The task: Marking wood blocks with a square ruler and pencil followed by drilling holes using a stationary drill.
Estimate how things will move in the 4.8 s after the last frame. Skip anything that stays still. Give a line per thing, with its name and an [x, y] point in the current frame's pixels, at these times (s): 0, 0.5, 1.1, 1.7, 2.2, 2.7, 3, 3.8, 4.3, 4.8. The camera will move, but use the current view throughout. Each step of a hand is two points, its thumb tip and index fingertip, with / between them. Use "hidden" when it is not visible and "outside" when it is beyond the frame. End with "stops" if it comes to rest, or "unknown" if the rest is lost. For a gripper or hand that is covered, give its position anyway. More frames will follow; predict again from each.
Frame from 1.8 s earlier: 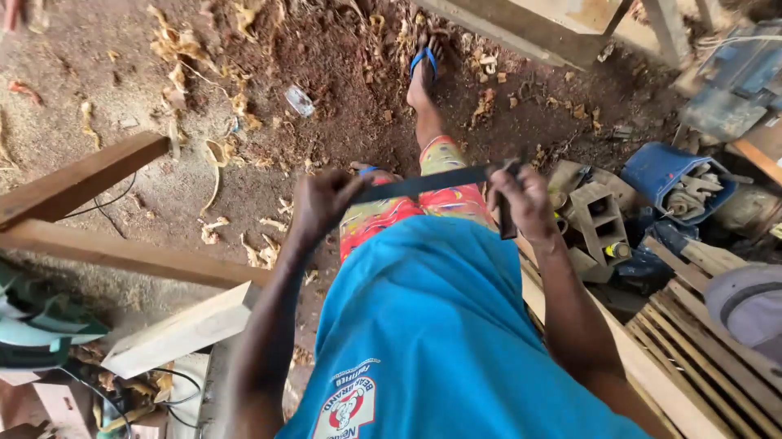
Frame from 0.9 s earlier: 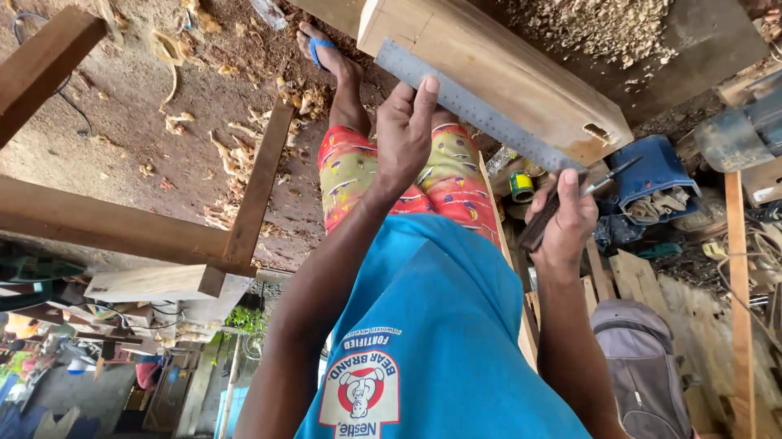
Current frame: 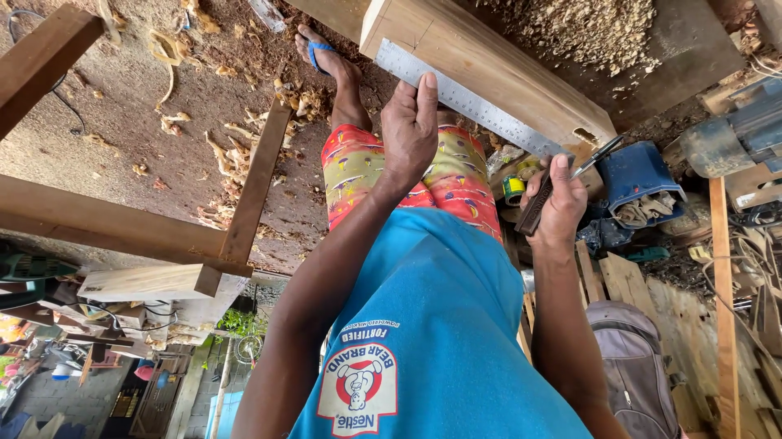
left hand: [429, 81]/[434, 98] [427, 80]/[435, 97] [440, 76]/[444, 106] [443, 77]/[447, 103] [457, 85]/[446, 100] [445, 78]/[433, 113] [445, 76]/[436, 112] [444, 77]/[443, 99] [445, 75]/[433, 114] [445, 75]/[446, 100]

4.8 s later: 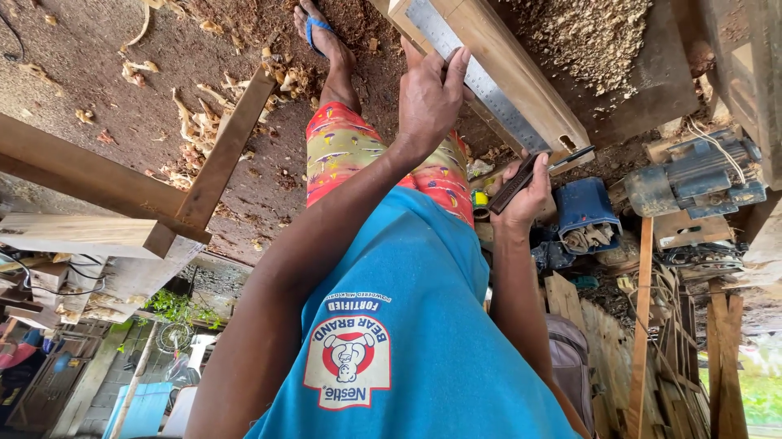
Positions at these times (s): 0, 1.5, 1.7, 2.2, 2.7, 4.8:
right hand: [545, 159]/[521, 151] [538, 162]/[518, 152] [539, 163]/[517, 155] [538, 163]/[516, 154] [534, 170]/[519, 163] unknown

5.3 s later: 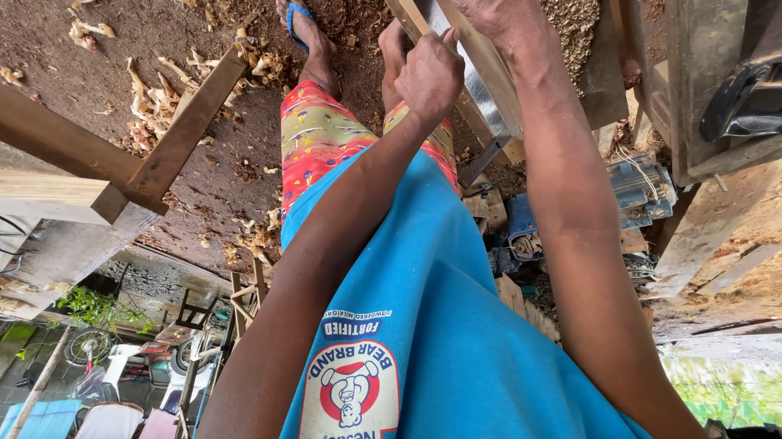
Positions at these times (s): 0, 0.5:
steel try square with dark handle: [477, 90] [456, 95]
left hand: [454, 29]/[447, 55] [416, 54]/[409, 68]

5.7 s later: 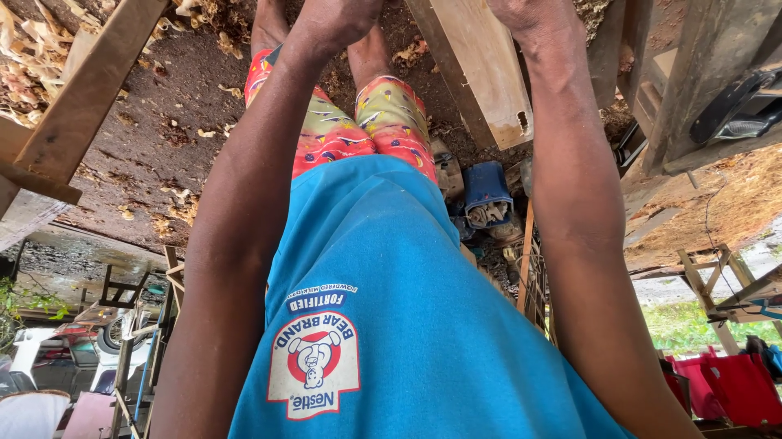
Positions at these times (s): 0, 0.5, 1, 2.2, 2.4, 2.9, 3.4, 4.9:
steel try square with dark handle: hidden hidden [439, 45] outside outside outside outside outside
black marking pen: hidden hidden hidden outside [13, 239] [26, 231] outside hidden

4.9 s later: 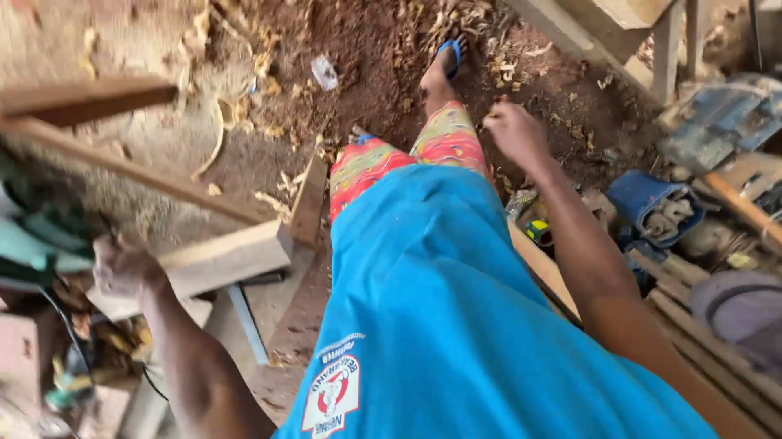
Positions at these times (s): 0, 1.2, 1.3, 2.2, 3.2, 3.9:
pale wood block with mortise slots: [623, 12] [623, 12] [623, 12] outside outside outside
black claw hammer: hidden outside outside [90, 165] hidden hidden
left hand: [117, 231]/[112, 237] outside outside [177, 182]/[170, 198] [196, 212]/[162, 236] outside
right hand: [483, 116]/[485, 118] outside outside outside outside outside

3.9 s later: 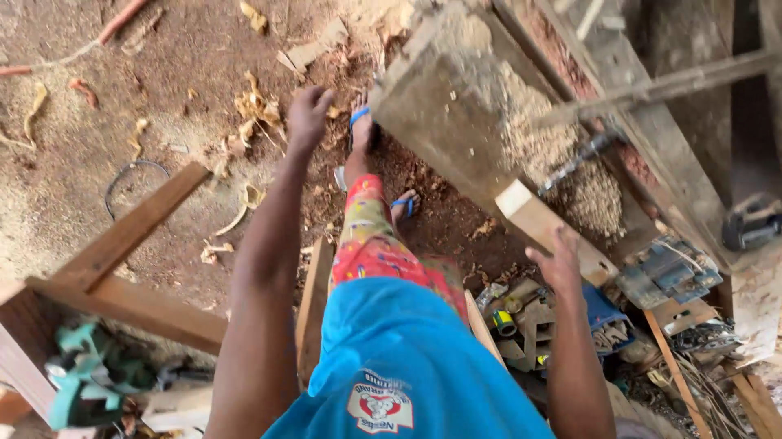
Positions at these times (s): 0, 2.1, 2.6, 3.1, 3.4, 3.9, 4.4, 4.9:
pale wood block with mortise slots: [556, 234] [537, 249] [517, 234] [524, 229] [519, 230] [521, 238] stops
right hand: [526, 248]/[557, 227] [544, 231]/[553, 214] [555, 257]/[600, 234] [598, 271]/[615, 255] [588, 256]/[602, 259] [594, 260]/[604, 254] [589, 272]/[592, 259] [595, 270]/[594, 260]

